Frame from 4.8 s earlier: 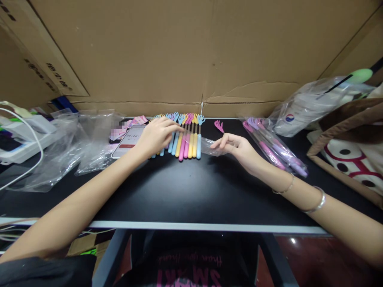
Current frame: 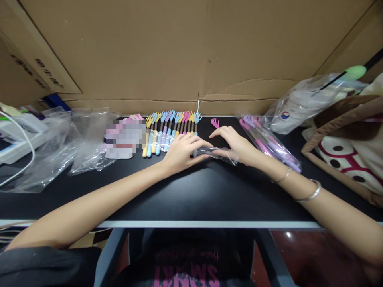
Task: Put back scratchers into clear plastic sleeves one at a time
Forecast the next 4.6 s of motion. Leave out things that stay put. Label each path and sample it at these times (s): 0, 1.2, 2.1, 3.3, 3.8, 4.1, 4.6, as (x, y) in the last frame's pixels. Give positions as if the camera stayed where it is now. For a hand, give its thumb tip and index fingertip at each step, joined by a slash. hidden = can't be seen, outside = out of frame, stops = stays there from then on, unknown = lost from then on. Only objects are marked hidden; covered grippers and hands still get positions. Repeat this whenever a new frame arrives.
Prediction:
pink back scratcher: (217, 125) (249, 132) (244, 145) (213, 150) (210, 147) stops
left hand: (209, 155)/(210, 148) (206, 151)/(207, 143) (205, 153)/(207, 141) (206, 155)/(210, 144) (203, 152)/(206, 136) (197, 147)/(204, 141) (197, 145)/(203, 144)
right hand: (210, 152)/(211, 140) (254, 132)/(255, 137) (253, 147)/(248, 148) (219, 153)/(217, 150) (223, 151)/(217, 144) (222, 151)/(218, 144) (230, 153)/(224, 150)

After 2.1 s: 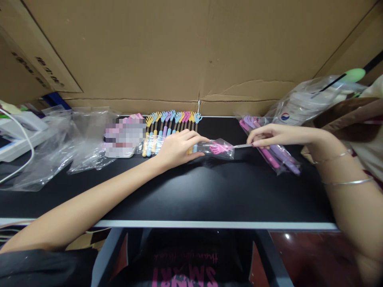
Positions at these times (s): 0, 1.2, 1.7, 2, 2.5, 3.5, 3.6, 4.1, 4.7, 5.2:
clear plastic sleeve: (197, 148) (198, 151) (196, 148) (198, 149) (198, 149) (198, 153) (198, 154) (194, 148) (209, 144) (209, 145)
pink back scratcher: (244, 146) (213, 150) (210, 147) (209, 147) (209, 147) (196, 150) (196, 151) (195, 146) (219, 140) (215, 139)
left hand: (205, 153)/(207, 141) (206, 155)/(210, 144) (203, 152)/(206, 136) (197, 147)/(204, 142) (197, 145)/(203, 144) (200, 149)/(206, 146) (201, 151)/(207, 147) (202, 153)/(204, 139) (206, 150)/(205, 138) (201, 150)/(202, 139)
right hand: (252, 148)/(248, 149) (219, 153)/(217, 151) (223, 152)/(217, 144) (222, 151)/(218, 144) (230, 154)/(224, 151) (216, 153)/(214, 153) (215, 154)/(211, 155) (220, 143)/(216, 145) (243, 115)/(245, 120) (243, 113)/(241, 116)

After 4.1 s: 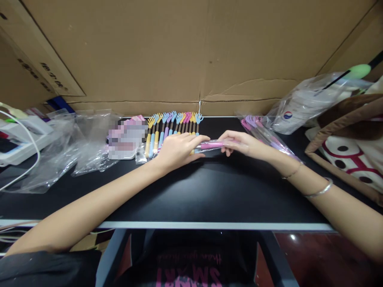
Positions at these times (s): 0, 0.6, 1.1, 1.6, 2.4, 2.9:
clear plastic sleeve: (195, 148) (211, 145) stops
pink back scratcher: (196, 147) (220, 140) (217, 139) (216, 140) (213, 140) (212, 141)
right hand: (221, 143)/(218, 146) (245, 115)/(247, 120) (244, 112)/(242, 116) (242, 115)/(242, 119) (260, 104)/(244, 118) (242, 115)/(242, 119)

